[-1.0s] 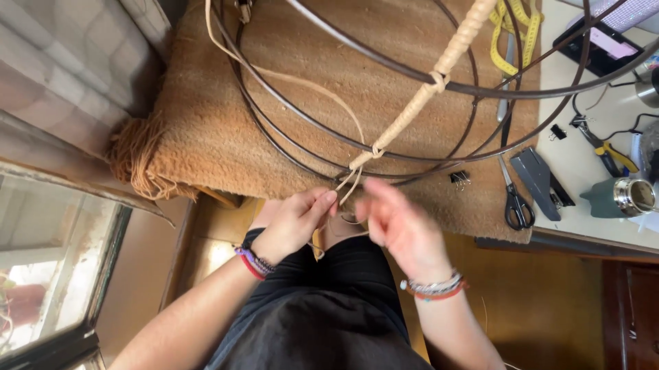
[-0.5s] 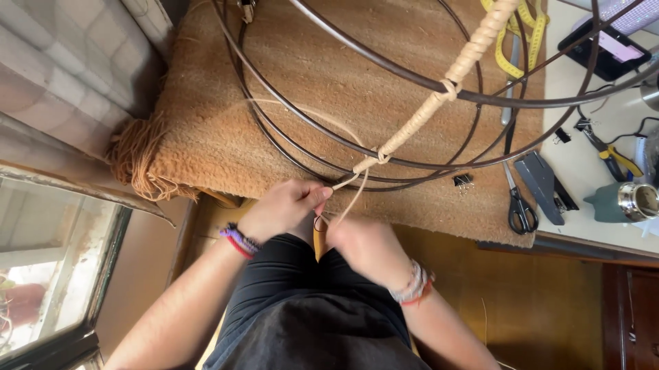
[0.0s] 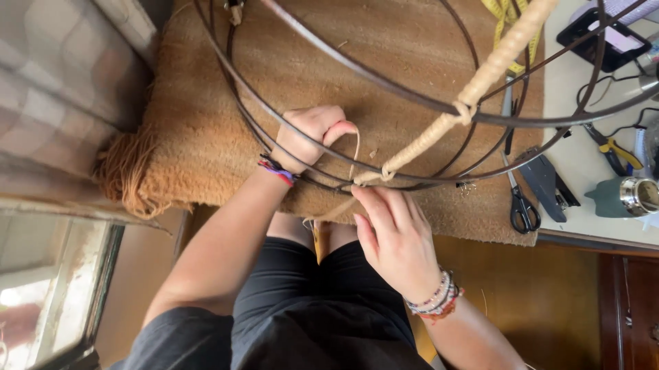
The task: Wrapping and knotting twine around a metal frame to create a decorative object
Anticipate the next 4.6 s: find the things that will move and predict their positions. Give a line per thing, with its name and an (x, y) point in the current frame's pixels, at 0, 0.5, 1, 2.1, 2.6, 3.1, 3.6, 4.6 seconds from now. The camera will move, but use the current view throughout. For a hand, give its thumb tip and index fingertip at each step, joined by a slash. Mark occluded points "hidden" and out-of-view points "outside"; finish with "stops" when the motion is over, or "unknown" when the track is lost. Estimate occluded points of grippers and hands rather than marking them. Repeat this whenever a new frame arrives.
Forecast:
beige twine strand: (355, 149) (340, 143) (382, 209) (367, 208) (354, 248) (354, 241) (362, 233) (352, 163)
left hand: (358, 126)/(335, 132) (339, 150)/(319, 129) (306, 229)/(308, 225) (377, 238)/(352, 232) (365, 215)/(364, 246) (361, 214)/(354, 252) (360, 241)/(366, 210) (360, 168)/(367, 173)
right hand: (356, 214)/(352, 187) (340, 167)/(349, 160) (418, 265)/(409, 286) (394, 232)/(390, 220) (398, 277)/(400, 284) (397, 275)/(405, 292) (405, 278)/(414, 291) (349, 133)/(356, 149)

